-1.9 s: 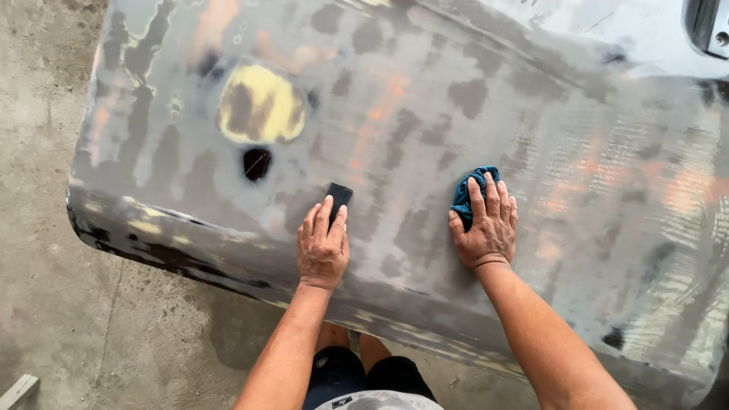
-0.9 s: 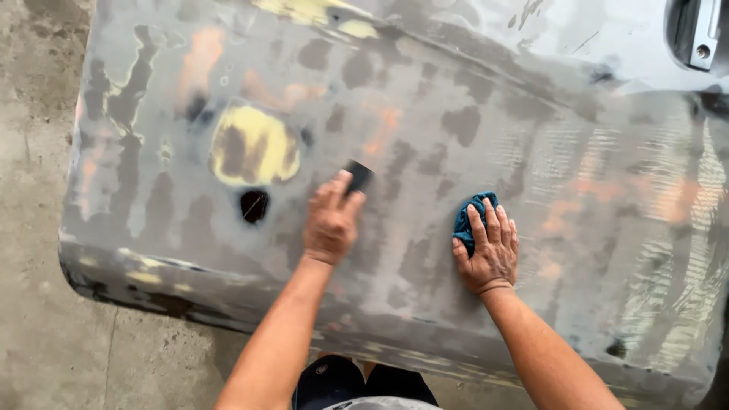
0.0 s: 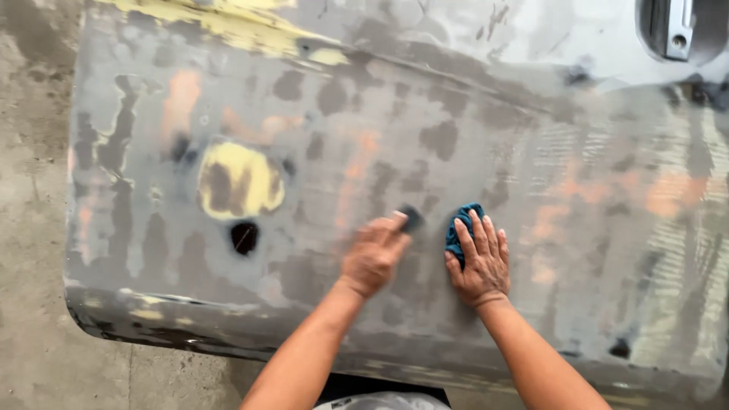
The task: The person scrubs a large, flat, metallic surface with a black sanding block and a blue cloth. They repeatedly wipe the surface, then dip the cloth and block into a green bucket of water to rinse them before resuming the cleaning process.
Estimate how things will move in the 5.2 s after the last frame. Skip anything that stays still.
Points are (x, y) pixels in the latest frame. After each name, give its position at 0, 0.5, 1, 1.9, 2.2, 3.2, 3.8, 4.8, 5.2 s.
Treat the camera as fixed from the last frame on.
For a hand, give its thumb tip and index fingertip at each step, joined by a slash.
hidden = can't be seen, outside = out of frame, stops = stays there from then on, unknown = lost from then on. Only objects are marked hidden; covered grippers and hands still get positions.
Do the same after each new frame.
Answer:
black sanding block: (400, 224) (269, 267) (299, 239) (434, 201) (435, 207) (437, 210) (427, 212) (450, 217) (451, 220)
blue cloth: (465, 231) (342, 131) (520, 175) (407, 283) (418, 300) (450, 290) stops
left hand: (396, 248)/(404, 238) (281, 280)/(279, 265) (309, 253)/(310, 236) (399, 291)/(390, 252) (374, 281)/(381, 263) (430, 219)/(432, 199) (411, 208)/(418, 196) (445, 218)/(450, 206) (440, 217)/(435, 192)
right hand: (448, 254)/(459, 220) (334, 159)/(339, 121) (494, 188)/(520, 158) (397, 278)/(396, 261) (428, 202)/(448, 190) (443, 219)/(453, 211) (449, 218)/(459, 210) (448, 212)/(452, 209) (460, 212)/(462, 206)

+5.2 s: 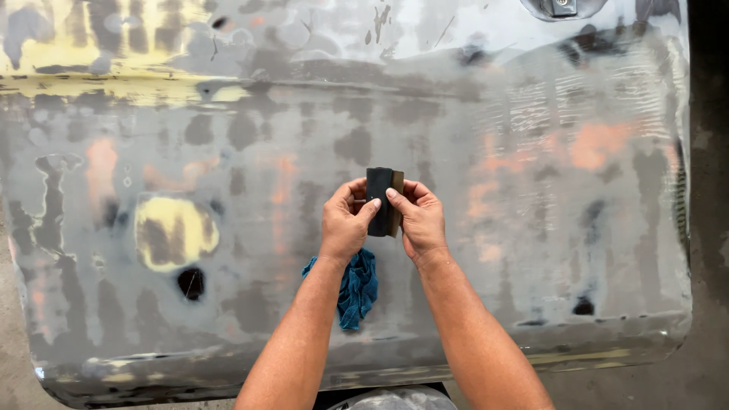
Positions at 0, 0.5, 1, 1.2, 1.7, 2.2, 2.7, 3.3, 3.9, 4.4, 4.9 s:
black sanding block: (382, 202) (387, 196) (390, 213) (393, 214) (457, 196) (536, 150) (515, 116) (428, 146) (401, 276) (457, 289) (585, 290)
blue cloth: (345, 286) (345, 286) (345, 286) (345, 286) (326, 185) (346, 135) (351, 126) (355, 128) (352, 170) (389, 265) (494, 301)
left hand: (374, 201)/(363, 178) (387, 202)/(380, 192) (394, 222)/(387, 200) (397, 245)/(387, 209) (351, 200)/(331, 169) (357, 149)/(326, 118) (351, 156)/(328, 125) (349, 157)/(331, 127) (355, 171)/(335, 138) (379, 252)/(369, 215) (448, 279)/(422, 248)
right hand: (392, 190)/(393, 183) (387, 201)/(387, 188) (393, 210)/(384, 200) (397, 211)/(397, 198) (449, 205)/(455, 197) (527, 159)/(528, 153) (500, 129)/(507, 118) (427, 162)/(424, 152) (409, 289)/(401, 278) (452, 305)/(448, 293) (574, 299)/(570, 290)

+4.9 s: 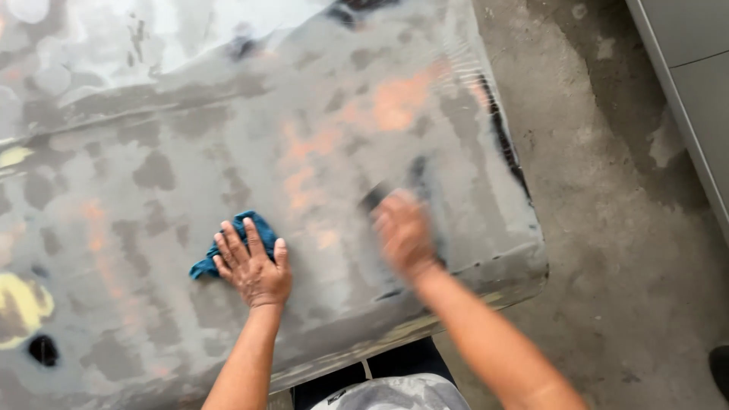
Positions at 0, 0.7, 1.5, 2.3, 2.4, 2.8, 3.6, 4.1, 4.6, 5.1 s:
black sanding block: (382, 206) (537, 164) (344, 253) (326, 262) (353, 260) (378, 252) (496, 171) (387, 151) (338, 154) (310, 126)
blue cloth: (237, 245) (474, 202) (188, 322) (179, 321) (181, 322) (187, 321) (429, 179) (230, 179) (228, 176) (215, 170)
left hand: (277, 242)/(241, 222) (497, 236)/(498, 199) (214, 296)/(172, 296) (211, 298)/(172, 292) (214, 298)/(174, 291) (220, 293)/(177, 293) (459, 206)/(457, 170) (250, 157)/(206, 157) (253, 160)/(208, 153) (250, 158)/(210, 143)
right hand: (385, 217)/(382, 211) (531, 170)/(538, 161) (349, 263)/(344, 255) (335, 271)/(330, 257) (361, 264)/(354, 255) (380, 266)/(379, 250) (493, 181)/(495, 167) (408, 162)/(388, 155) (362, 159)/(342, 155) (326, 125)/(319, 111)

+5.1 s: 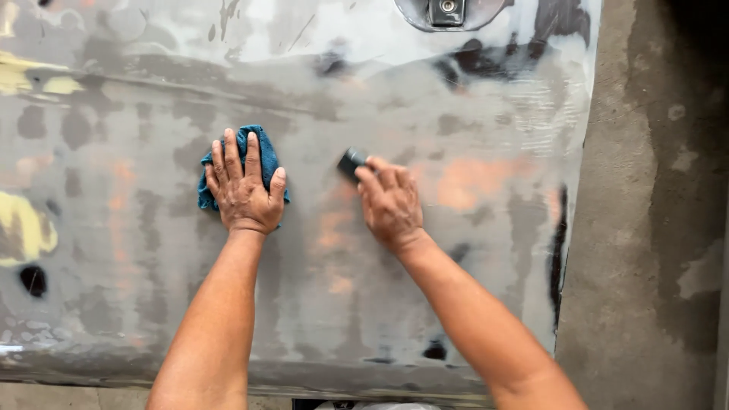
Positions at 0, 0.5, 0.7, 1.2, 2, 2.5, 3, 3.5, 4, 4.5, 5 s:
black sanding block: (359, 172) (339, 147) (390, 133) (316, 228) (547, 250) (541, 354) (607, 389) (584, 383) (576, 375) (514, 375) (417, 368)
blue cloth: (241, 169) (248, 164) (246, 164) (250, 162) (264, 161) (545, 167) (475, 375) (467, 210) (445, 361) (172, 343) (166, 342)
left hand: (284, 169)/(252, 134) (285, 171)/(256, 136) (280, 171)/(256, 134) (283, 168)/(259, 130) (314, 161)/(282, 125) (587, 218)/(601, 167) outside/(507, 405) (510, 241)/(510, 196) outside/(478, 392) (229, 350)/(210, 314) (216, 345)/(194, 312)
right hand: (376, 178)/(375, 161) (342, 167)/(343, 157) (394, 147)/(392, 136) (339, 228)/(336, 218) (539, 257)/(550, 248) (527, 359)/(542, 352) (597, 392)/(609, 385) (574, 386)/(584, 378) (565, 378)/(580, 372) (501, 374)/(516, 369) (417, 380)/(421, 365)

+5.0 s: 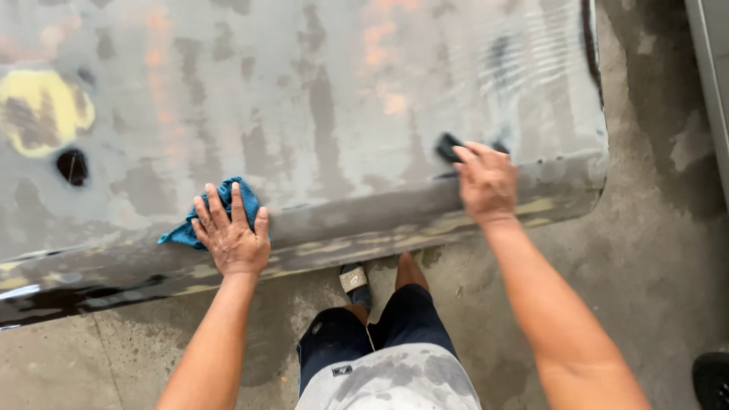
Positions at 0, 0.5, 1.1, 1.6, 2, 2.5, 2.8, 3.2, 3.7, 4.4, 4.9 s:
black sanding block: (456, 154) (361, 174) (302, 203) (375, 135) (560, 51) (489, 45) (369, 105) (434, 16) (400, 4) outside (463, 0)
blue cloth: (216, 214) (234, 164) (238, 146) (237, 135) (234, 129) (403, 154) (243, 127) (235, 106) (235, 105) (232, 105) (240, 87)
left hand: (265, 209)/(235, 184) (278, 156)/(248, 129) (280, 130)/(249, 106) (278, 127)/(249, 101) (278, 124)/(248, 100) (431, 193)/(439, 154) (285, 117)/(250, 96) (280, 93)/(244, 71) (280, 96)/(245, 74) (276, 95)/(245, 75) (286, 68)/(244, 48)
right hand: (459, 165)/(458, 148) (365, 185)/(362, 170) (329, 203)/(317, 192) (378, 151)/(378, 138) (541, 64)/(551, 56) (480, 62)/(487, 43) (379, 123)/(368, 108) (431, 39)/(426, 20) (406, 19)/(403, 4) outside (460, 16)/outside

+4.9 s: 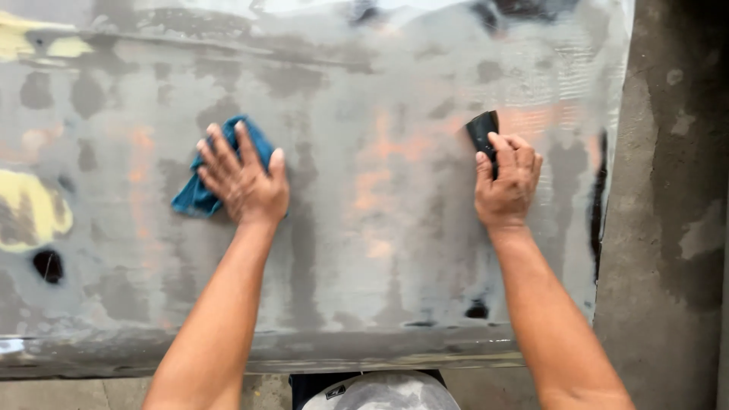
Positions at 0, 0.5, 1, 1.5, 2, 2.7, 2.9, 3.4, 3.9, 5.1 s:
black sanding block: (486, 138) (515, 228) (501, 233) (250, 343) (274, 322) (266, 271) (244, 279) (197, 242) (193, 193) (223, 109)
blue cloth: (224, 167) (431, 191) (152, 302) (134, 330) (118, 325) (112, 284) (118, 253) (110, 191) (112, 173) (125, 169)
left hand: (281, 153)/(238, 123) (470, 239)/(477, 194) (198, 289)/(158, 267) (185, 324)/(153, 298) (171, 329)/(149, 297) (169, 273)/(134, 246) (173, 246)/(144, 213) (163, 184)/(126, 148) (168, 170)/(131, 132) (179, 171)/(150, 131)
right hand: (480, 152)/(489, 134) (503, 238)/(518, 224) (490, 242)/(506, 228) (263, 353)/(252, 341) (270, 332)/(274, 322) (271, 283)/(267, 275) (256, 293)/(244, 278) (224, 243)/(218, 228) (206, 211)/(202, 193) (229, 126)/(230, 114)

